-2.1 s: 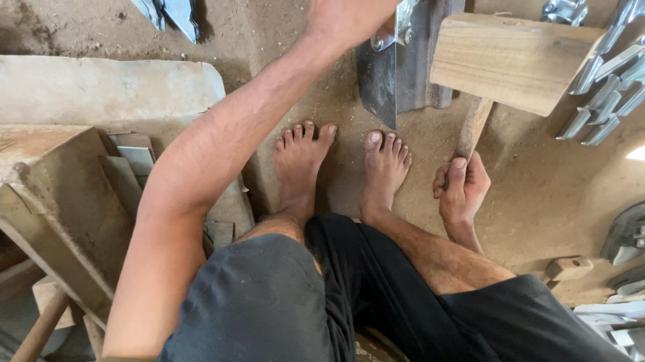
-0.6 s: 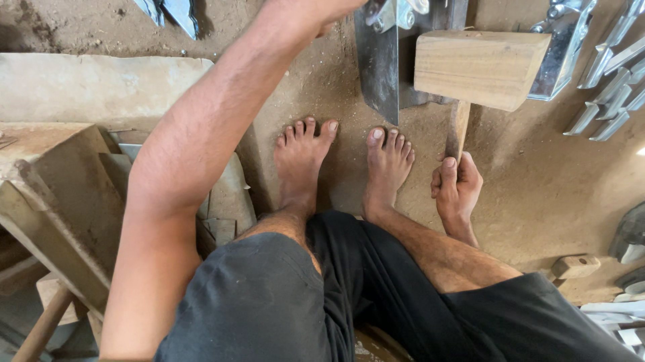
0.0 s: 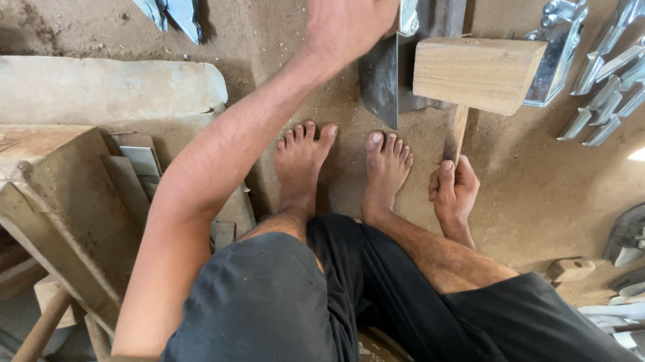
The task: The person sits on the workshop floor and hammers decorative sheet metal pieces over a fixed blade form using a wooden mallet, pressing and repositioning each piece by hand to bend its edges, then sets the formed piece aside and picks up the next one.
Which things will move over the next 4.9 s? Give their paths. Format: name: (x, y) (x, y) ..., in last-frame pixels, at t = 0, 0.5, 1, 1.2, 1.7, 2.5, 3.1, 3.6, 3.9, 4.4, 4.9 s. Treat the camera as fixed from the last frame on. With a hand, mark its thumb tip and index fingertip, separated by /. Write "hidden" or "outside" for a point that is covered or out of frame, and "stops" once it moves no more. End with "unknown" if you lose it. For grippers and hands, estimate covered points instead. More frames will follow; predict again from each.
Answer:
large wooden mallet: (470, 90) (474, 93) (537, 100) (504, 96) (506, 74) (504, 38) (621, 12) (636, 145) (625, 156) (578, 24) (581, 85)
embossed sheet metal piece: hidden hidden (409, 9) (393, 9) (399, 9) (397, 10) (395, 13) (394, 16) (393, 20) (393, 18) (455, 47)
right hand: (447, 161)/(439, 163) (450, 165)/(440, 169) (481, 167)/(467, 167) (465, 163)/(454, 166) (463, 150)/(454, 151) (468, 132)/(457, 135) (510, 155)/(500, 124) (545, 136)/(522, 122) (530, 149)/(507, 131) (499, 137)/(483, 142) (507, 168)/(483, 169)

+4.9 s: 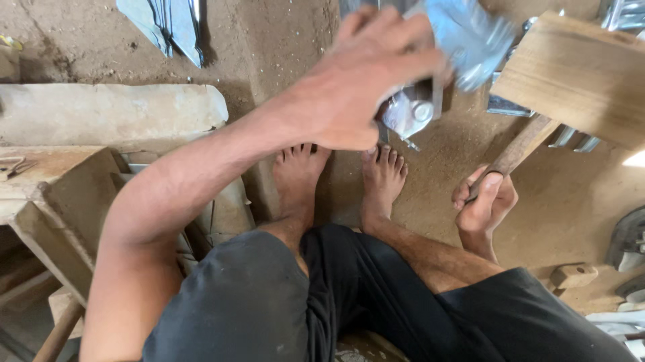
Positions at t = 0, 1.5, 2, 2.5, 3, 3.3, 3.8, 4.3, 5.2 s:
large wooden mallet: (564, 96) (524, 116) (557, 60) (463, 25) (568, 77) (570, 101) (553, 61) (463, 65) (476, 175)
embossed sheet metal piece: (438, 65) (383, 23) (376, 26) (372, 27) (378, 33) (356, 9) (383, 42) (373, 40) (364, 38)
left hand: (363, 112)/(421, 62) (371, 4)/outside (372, 35)/outside (372, 35)/outside (390, 21)/outside (402, 69)/(437, 38) (380, 81)/outside (382, 82)/outside (264, 48)/(258, 41)
right hand: (498, 176)/(477, 177) (469, 183)/(451, 189) (480, 150)/(463, 153) (467, 128)/(462, 134) (494, 164)/(475, 170) (501, 180)/(478, 180) (483, 154)/(467, 162) (462, 164)/(454, 162) (347, 71)/(391, 7)

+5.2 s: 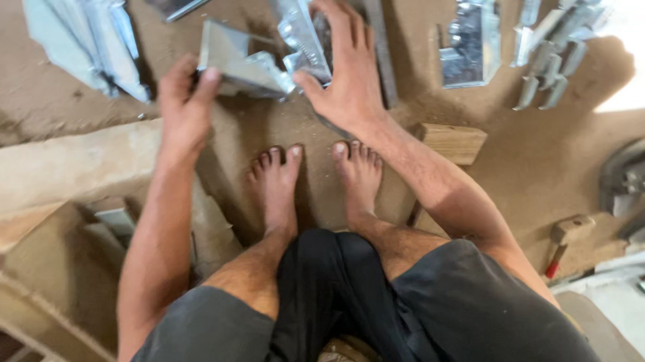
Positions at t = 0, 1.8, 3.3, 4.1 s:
large wooden mallet: (445, 154) (445, 154) (455, 59) (487, 56)
embossed sheet metal piece: (242, 65) (270, 103) (328, 50) (327, 50)
left hand: (214, 71)/(207, 65) (285, 139)/(280, 133) (331, 78)/(290, 10) (332, 79)/(297, 17)

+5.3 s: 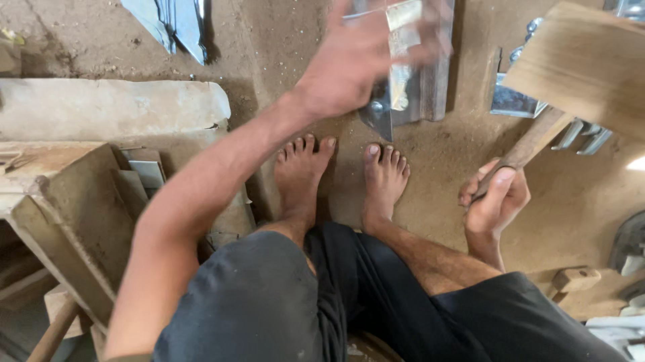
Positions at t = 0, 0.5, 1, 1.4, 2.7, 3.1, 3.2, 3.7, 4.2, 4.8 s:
large wooden mallet: (579, 80) (498, 53) (515, 111) (487, 119) (482, 161) stops
embossed sheet metal piece: (398, 50) (390, 53) (388, 60) (387, 59) hidden hidden hidden hidden hidden hidden
embossed sheet metal piece: hidden hidden hidden hidden outside outside outside outside (387, 53) (382, 54)
left hand: (384, 66)/(427, 33) (386, 96)/(354, 6) (382, 91)/(353, 4) (379, 88)/(352, 4) outside outside outside outside (349, 13)/outside (366, 90)/(342, 26)
right hand: (511, 171)/(487, 172) (471, 152)/(463, 151) (471, 169)/(460, 173) (459, 190)/(453, 192) (506, 3)/outside (435, 80)/(452, 53) (411, 105)/(423, 82) (422, 106)/(429, 86) (409, 72)/(417, 45) (407, 76)/(421, 37)

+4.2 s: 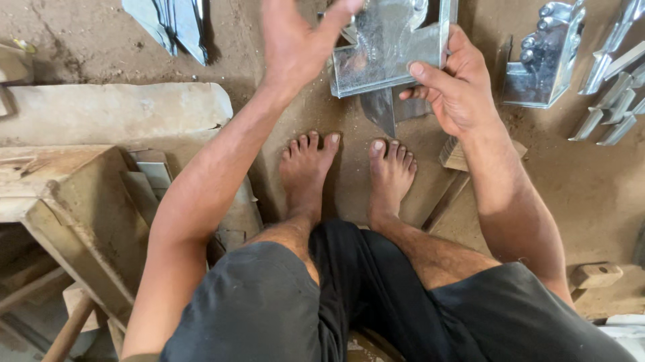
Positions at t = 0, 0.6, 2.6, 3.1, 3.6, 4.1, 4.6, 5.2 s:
large wooden mallet: (464, 164) (464, 164) (464, 164) (464, 164) (464, 164) (476, 162) (548, 61) (640, 77)
embossed sheet metal piece: (391, 45) (386, 46) (381, 43) (391, 32) (386, 55) (388, 39) (398, 45) (394, 37)
left hand: (350, 6)/outside (370, 84)/(344, 19) (366, 58)/(335, 15) (415, 3)/outside (399, 2)/outside (385, 66)/outside (391, 71)/(370, 9) (391, 77)/outside
right hand: (413, 64)/(422, 35) (411, 68)/(426, 28) (376, 4)/outside outside unknown

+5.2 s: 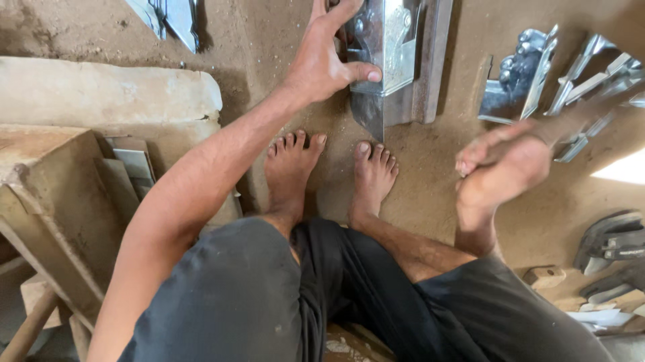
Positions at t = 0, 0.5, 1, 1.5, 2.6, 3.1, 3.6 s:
large wooden mallet: (600, 109) (563, 65) (520, 87) (569, 186) (450, 168) stops
embossed sheet metal piece: (385, 45) (398, 55) (377, 60) (386, 64) (379, 57) (600, 101) hidden
left hand: (380, 83)/outside (400, 55)/outside (377, 81)/outside (380, 93)/(352, 9) unknown
right hand: (519, 142)/(490, 135) (500, 150)/(476, 151) (464, 167)/(453, 172) (527, 191)/(494, 178) (427, 99)/(384, 67) (546, 118)/(598, 75) (490, 113)/(531, 86)

